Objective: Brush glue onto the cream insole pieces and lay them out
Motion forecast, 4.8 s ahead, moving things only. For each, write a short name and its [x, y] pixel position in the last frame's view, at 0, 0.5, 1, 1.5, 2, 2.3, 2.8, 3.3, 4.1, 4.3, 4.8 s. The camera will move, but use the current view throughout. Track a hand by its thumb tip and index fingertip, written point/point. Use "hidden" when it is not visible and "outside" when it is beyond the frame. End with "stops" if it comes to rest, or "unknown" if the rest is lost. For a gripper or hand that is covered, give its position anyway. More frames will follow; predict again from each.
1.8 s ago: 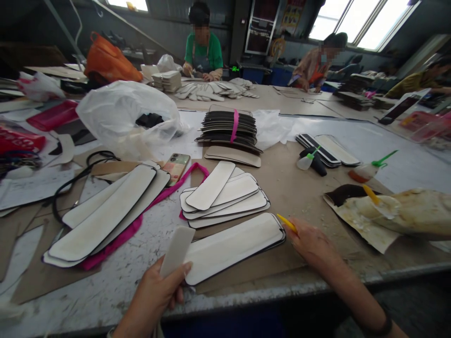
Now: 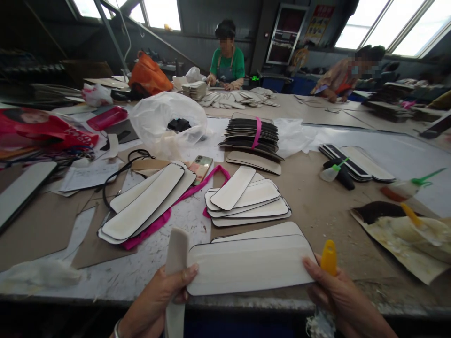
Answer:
yellow-handled glue brush: [328, 269] [320, 234] [268, 249] [279, 253] [319, 253] [275, 288] [267, 291] [257, 289] [306, 257] [298, 279] [246, 293]
bundle of thin white strips: [176, 268] [184, 226] [199, 245] [205, 245] [202, 249] [203, 253] [201, 253] [200, 253] [201, 252] [201, 253] [198, 252]
cream insole piece with dark edge: [251, 266] [243, 205] [237, 201] stops
left hand: [201, 265]/[199, 273] [206, 221]/[200, 230] [215, 253]/[210, 261] [214, 258]/[210, 266] [215, 260]/[208, 275] [218, 263]/[209, 281] [217, 263]/[210, 284] [213, 263]/[210, 281] [214, 261]/[209, 281] stops
right hand: [304, 259]/[307, 270] [320, 203]/[306, 216] [278, 234]/[262, 240] [267, 246]/[270, 252] [301, 245]/[300, 243] [271, 271]/[263, 265] [263, 279]/[256, 274] [243, 285]/[237, 280] [297, 255]/[290, 245] [287, 265]/[279, 253] [235, 292]/[229, 286]

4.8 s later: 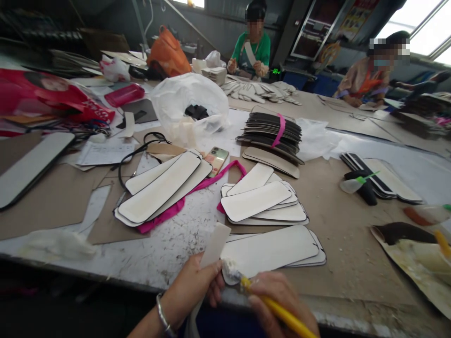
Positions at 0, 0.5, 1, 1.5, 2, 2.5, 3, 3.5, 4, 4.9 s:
yellow-handled glue brush: [269, 302] [278, 273] [282, 271] [293, 278] [351, 305] [319, 287] [241, 247] [237, 248] [268, 255] [301, 238]
bundle of thin white strips: [214, 248] [214, 248] [218, 257] [233, 264] [239, 286] [208, 250] [212, 240] [212, 241] [215, 242] [218, 246]
single thin white strip: hidden hidden hidden [267, 258] [300, 302] [300, 305] [272, 280] [274, 283] [272, 276] [259, 260]
left hand: [230, 258]/[225, 279] [227, 259]/[222, 275] [233, 267]/[231, 283] [256, 272]/[250, 285] [259, 306]/[247, 303] [225, 259]/[218, 273] [221, 254]/[218, 270] [223, 252]/[219, 268] [229, 254]/[220, 268] [234, 256]/[220, 276]
right hand: [256, 299]/[252, 292] [271, 266]/[269, 270] [266, 264]/[256, 271] [269, 266]/[270, 269] [333, 285]/[316, 274] [303, 294]/[302, 311] [239, 255]/[245, 259] [239, 255]/[245, 258] [268, 262]/[272, 266] [307, 241]/[306, 244]

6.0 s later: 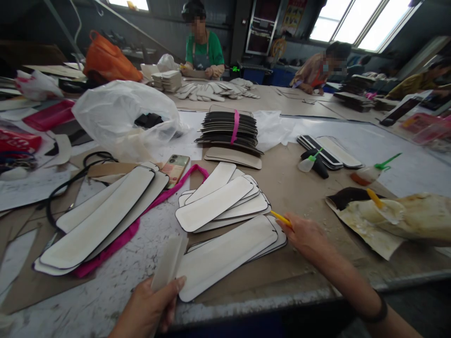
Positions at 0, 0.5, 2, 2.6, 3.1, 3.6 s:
yellow-handled glue brush: [283, 221] [283, 228] [309, 275] [269, 282] [208, 333] [222, 304]
bundle of thin white strips: [168, 264] [152, 281] [130, 298] [155, 277] stops
cream insole piece with dark edge: [227, 257] [230, 261] [233, 277] [221, 272] [226, 266] [226, 266]
single thin white strip: [227, 261] [232, 262] [235, 278] [222, 275] [226, 268] [226, 268]
left hand: [189, 272]/[173, 301] [174, 288]/[159, 320] [160, 302]/[154, 314] [179, 285]/[165, 308] [179, 285]/[172, 304] [179, 284]/[172, 302]
right hand: [280, 221]/[285, 229] [269, 231]/[280, 244] [281, 266]/[297, 302] [271, 277]/[264, 262] [206, 310]/[196, 288] [234, 286]/[217, 268]

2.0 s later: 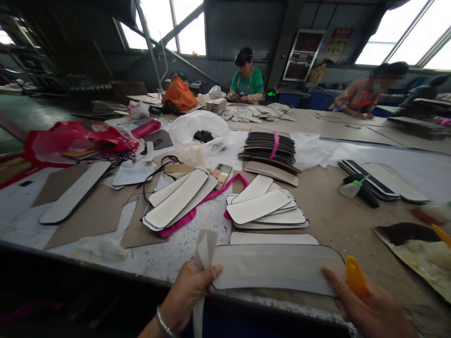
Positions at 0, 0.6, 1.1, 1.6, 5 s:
yellow-handled glue brush: [355, 280] [310, 284] [251, 311] [262, 292] [335, 251]
bundle of thin white strips: [204, 255] [215, 250] [215, 251] [215, 251] [202, 237]
cream insole piece with dark edge: [278, 268] [263, 266] [266, 263] [266, 263] [266, 249]
single thin white strip: [278, 270] [262, 269] [266, 265] [266, 265] hidden
left hand: [225, 263]/[218, 273] [232, 261]/[221, 275] [231, 263]/[224, 276] [231, 261]/[224, 275] [220, 237]/[216, 249]
right hand: [326, 267]/[342, 302] [314, 278]/[304, 267] [249, 292]/[240, 273] [274, 280]/[257, 263] [313, 241]/[321, 262]

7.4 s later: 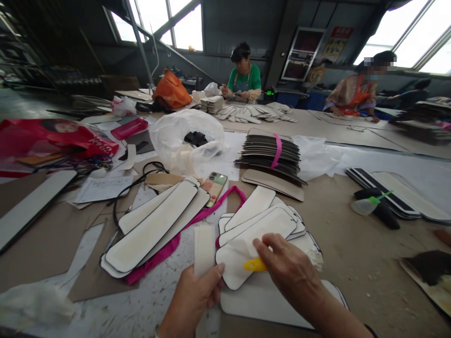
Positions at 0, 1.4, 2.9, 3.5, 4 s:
yellow-handled glue brush: [261, 265] [272, 274] [269, 276] [259, 282] [306, 276]
bundle of thin white strips: [205, 252] [253, 248] [244, 225] [244, 226] [246, 239]
cream insole piece with dark edge: [255, 242] [272, 238] [275, 240] stops
left hand: [225, 261]/[221, 285] [237, 247]/[240, 255] [235, 236]/[240, 238] [236, 236]/[238, 238] [233, 246]/[235, 256]
right hand: [267, 250]/[255, 243] [279, 270]/[268, 268] [265, 260]/[259, 263] [268, 265]/[263, 273] [304, 272]/[295, 271]

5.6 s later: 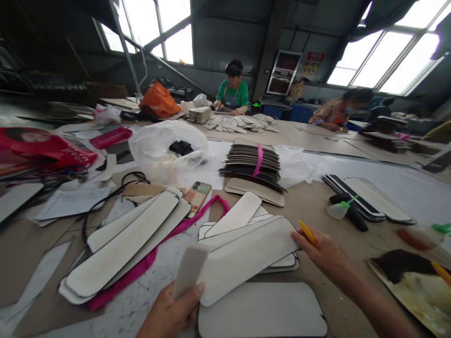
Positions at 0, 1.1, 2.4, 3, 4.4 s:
yellow-handled glue brush: [309, 235] outside outside outside [357, 331]
bundle of thin white strips: [188, 272] [138, 320] [184, 335] [184, 333] [172, 296]
cream insole piece with dark edge: [248, 259] [241, 329] outside outside [254, 322]
left hand: [207, 281]/[195, 305] [166, 320]/[168, 323] outside outside [199, 308]/outside
right hand: [294, 232]/[298, 243] outside outside outside [324, 306]/[332, 330]

